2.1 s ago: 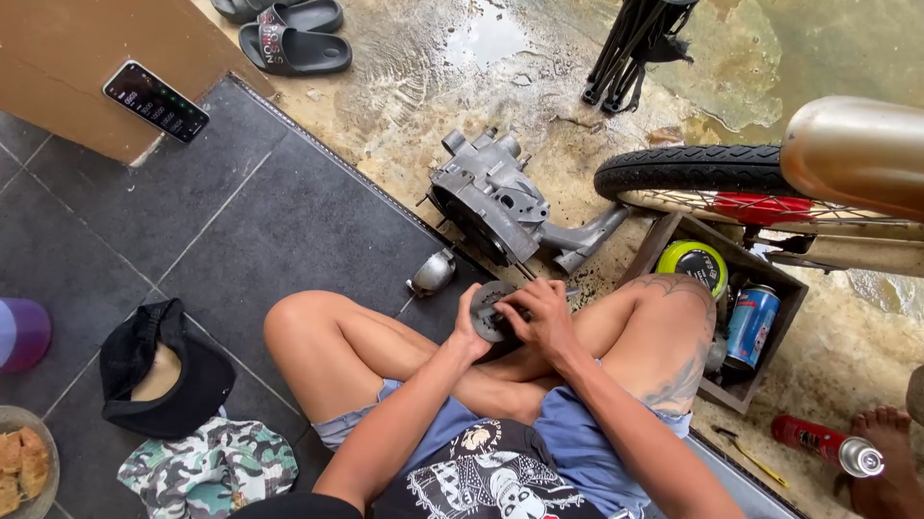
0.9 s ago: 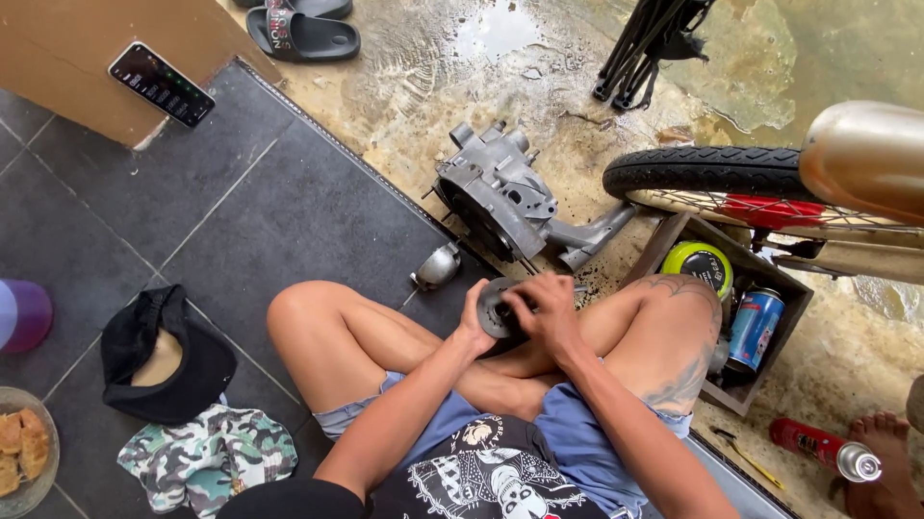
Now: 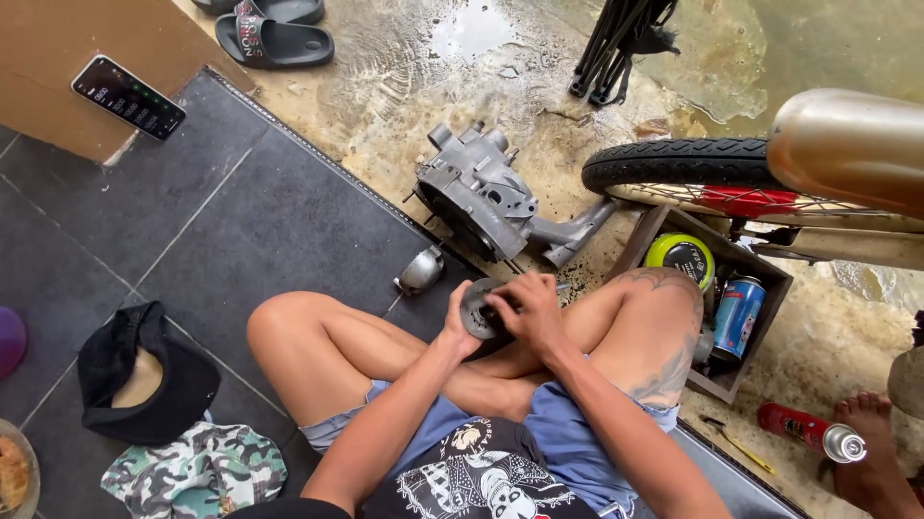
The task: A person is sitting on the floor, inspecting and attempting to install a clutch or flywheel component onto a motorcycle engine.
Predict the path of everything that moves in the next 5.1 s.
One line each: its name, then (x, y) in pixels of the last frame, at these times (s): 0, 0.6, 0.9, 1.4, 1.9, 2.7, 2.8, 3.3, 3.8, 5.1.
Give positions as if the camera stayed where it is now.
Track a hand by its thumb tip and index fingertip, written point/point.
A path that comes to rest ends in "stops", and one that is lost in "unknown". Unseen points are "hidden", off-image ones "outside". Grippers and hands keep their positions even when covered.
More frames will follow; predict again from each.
round metal clutch assembly: (484, 308) (486, 310) (487, 308) (487, 308) (486, 309) (487, 307) (487, 308) (455, 302) stops
small gray cleaning brush: (491, 298) (502, 286) (506, 284) (512, 281) (503, 288) (507, 286) (522, 275) (502, 306) (454, 327) (455, 324)
left hand: (476, 282)/(493, 288) (481, 286)/(490, 291) (480, 285)/(487, 297) (480, 280)/(487, 294) (485, 281)/(483, 295) (483, 281)/(486, 293) (480, 277)/(485, 291) (437, 269)/(470, 272) (435, 270)/(473, 271) (431, 269)/(474, 261)
right hand: (485, 297)/(494, 296) (499, 287)/(506, 289) (499, 285)/(505, 288) (505, 279)/(511, 282) (499, 287)/(507, 289) (499, 288)/(509, 286) (512, 271)/(520, 268) (502, 322)/(493, 290) (466, 353)/(452, 326) (466, 340)/(446, 319)

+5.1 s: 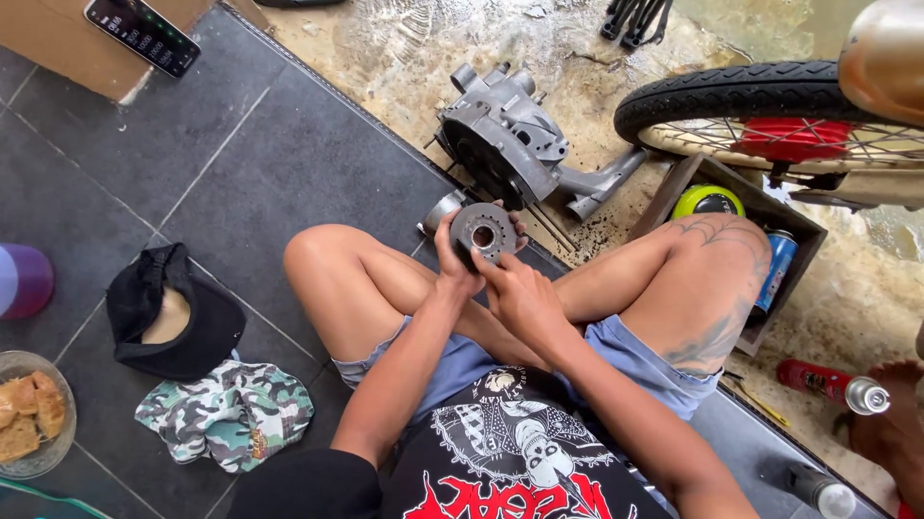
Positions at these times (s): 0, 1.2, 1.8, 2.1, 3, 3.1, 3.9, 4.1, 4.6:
round metal clutch assembly: (482, 238) (506, 210) (503, 207) (497, 214) (476, 195) (479, 194) (479, 195) (485, 202) (490, 208)
small gray cleaning brush: (481, 264) (527, 168) (524, 186) (517, 187) (525, 199) (513, 209) (546, 197) (540, 191) (526, 190)
left hand: (455, 209)/(500, 202) (498, 165)/(523, 176) (500, 169)/(518, 182) (486, 175)/(509, 184) (447, 161)/(492, 153) (452, 162)/(496, 155) (453, 164)/(493, 154) (459, 171)/(497, 162) (470, 175)/(505, 169)
right hand: (492, 279)/(472, 259) (517, 165)/(529, 162) (504, 188)/(521, 184) (501, 186)/(516, 181) (511, 198)/(526, 197) (499, 209)/(514, 207) (520, 185)/(534, 196) (512, 180)/(525, 190) (503, 185)/(514, 188)

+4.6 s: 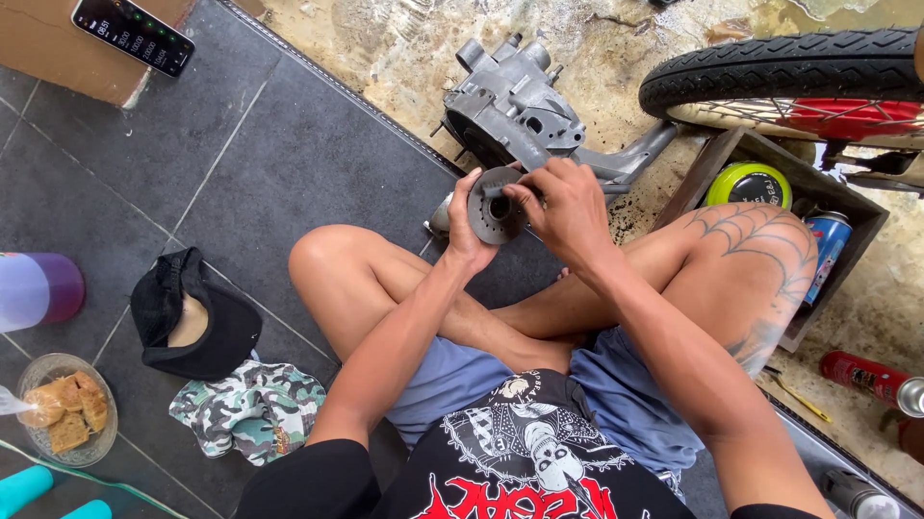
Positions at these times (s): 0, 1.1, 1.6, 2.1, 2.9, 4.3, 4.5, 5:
round metal clutch assembly: (498, 206) (503, 212) (496, 211) (493, 212) (496, 207) (478, 198) (490, 202) (481, 200)
small gray cleaning brush: (534, 190) (533, 183) (521, 192) (513, 214) (513, 209) (544, 217) (523, 218) (538, 217)
left hand: (474, 173)/(513, 163) (488, 174)/(515, 180) (481, 168)/(515, 170) (477, 174)/(514, 173) (476, 171)/(515, 168) (445, 169)/(492, 152) (462, 174)/(507, 159) (447, 170)/(496, 156)
right hand: (508, 187)/(521, 189) (517, 182)/(536, 176) (506, 194)/(524, 187) (493, 212)/(510, 204) (498, 211)/(516, 202) (510, 216)/(523, 220) (494, 210)/(504, 217) (508, 218)/(523, 216)

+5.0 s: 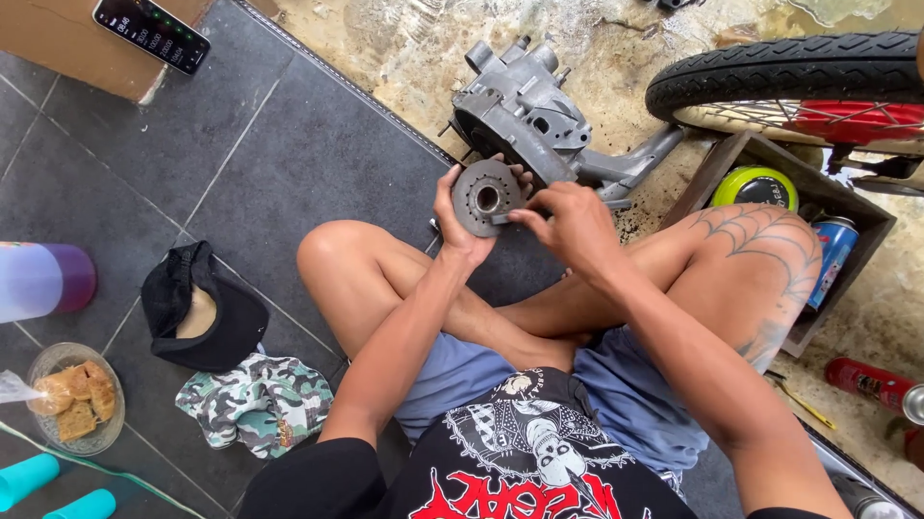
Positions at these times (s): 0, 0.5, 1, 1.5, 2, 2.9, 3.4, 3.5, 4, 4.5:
round metal clutch assembly: (487, 198) (499, 203) (504, 206) (497, 204) (498, 207) (488, 200) (503, 210) stops
small gray cleaning brush: (543, 215) (568, 180) (554, 187) (531, 216) (525, 205) (527, 242) (525, 211) (517, 222) (552, 180) (527, 207)
left hand: (454, 167)/(502, 154) (474, 168)/(512, 159) (484, 169)/(516, 164) (474, 168)/(518, 160) (479, 168)/(519, 166) (461, 164)/(506, 157) (484, 179)/(519, 171) (485, 173)/(528, 165) (495, 177)/(516, 184) (502, 176)/(509, 191)
right hand: (513, 215)/(528, 213) (534, 176)/(550, 181) (523, 183)/(538, 187) (501, 212)/(514, 211) (504, 211)/(500, 188) (510, 242)/(508, 238) (504, 214)/(501, 202) (501, 224)/(498, 217) (532, 177)/(532, 165) (511, 209)/(509, 203)

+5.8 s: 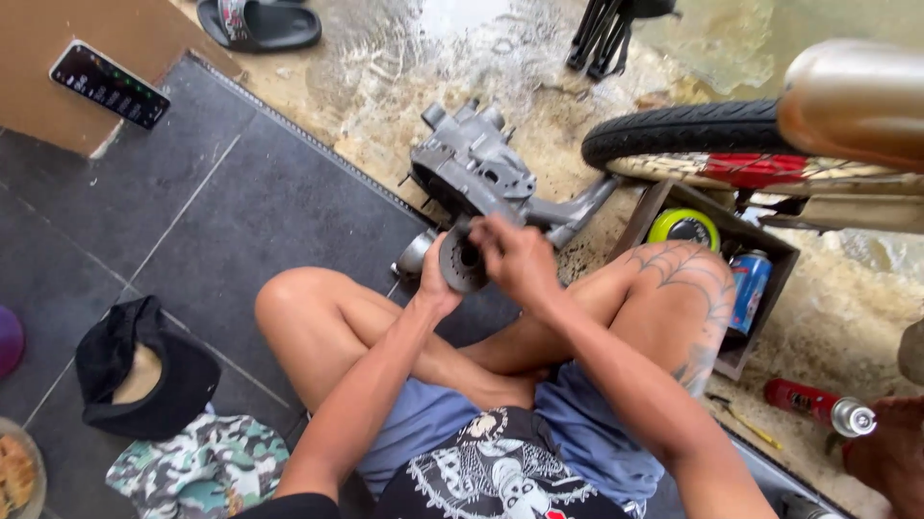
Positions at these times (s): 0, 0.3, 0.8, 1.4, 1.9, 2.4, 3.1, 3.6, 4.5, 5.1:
small gray cleaning brush: (487, 235) (482, 239) (491, 235) (495, 232) (478, 261) (492, 236) (470, 263) (496, 231) stops
right hand: (477, 237)/(472, 232) (469, 238)/(466, 234) (469, 233)/(467, 227) (472, 231)/(470, 226) (451, 264)/(451, 258) (470, 235)/(466, 229) (452, 261)/(449, 258) (474, 229)/(471, 225) (482, 223)/(483, 223) (477, 220)/(475, 219)

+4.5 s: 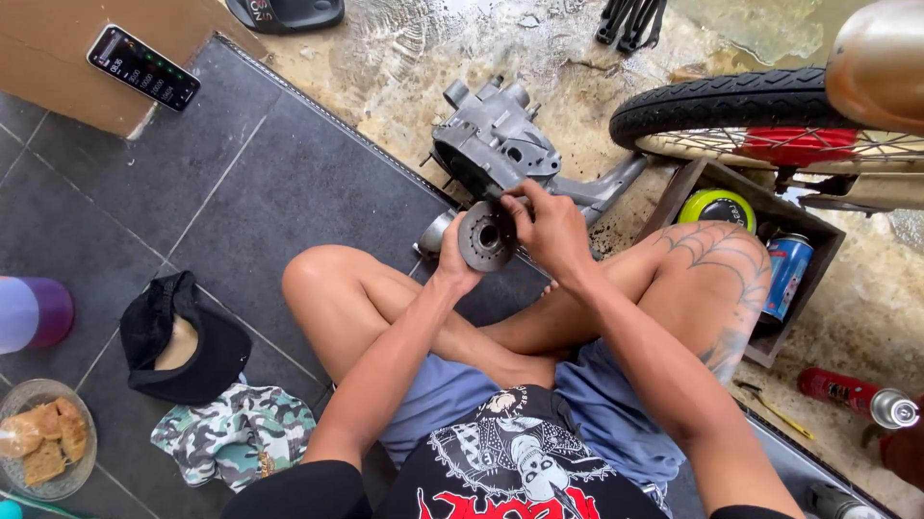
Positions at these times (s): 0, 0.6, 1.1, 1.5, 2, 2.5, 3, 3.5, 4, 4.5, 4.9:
round metal clutch assembly: (487, 236) (488, 229) (482, 230) (466, 223) (459, 221) (461, 222) (461, 220) (470, 228) stops
small gray cleaning brush: (523, 206) (516, 203) (528, 214) (522, 229) (513, 232) (504, 253) (513, 236) (516, 233) (511, 246) (525, 229) (520, 234)
left hand: (478, 206)/(476, 224) (469, 200)/(496, 211) (467, 203)/(490, 206) (454, 196)/(480, 194) (443, 194)/(473, 183) (436, 191)/(468, 172) (431, 200)/(466, 177) (447, 205)/(481, 186) stops
right hand: (505, 200)/(506, 200) (500, 197)/(498, 196) (509, 209)/(515, 206) (502, 227)/(507, 224) (486, 230)/(496, 229) (478, 251)/(486, 250) (488, 238)/(494, 233) (489, 244)/(502, 234) (481, 259)/(491, 247) (501, 233)/(512, 227) (491, 242)/(508, 233)

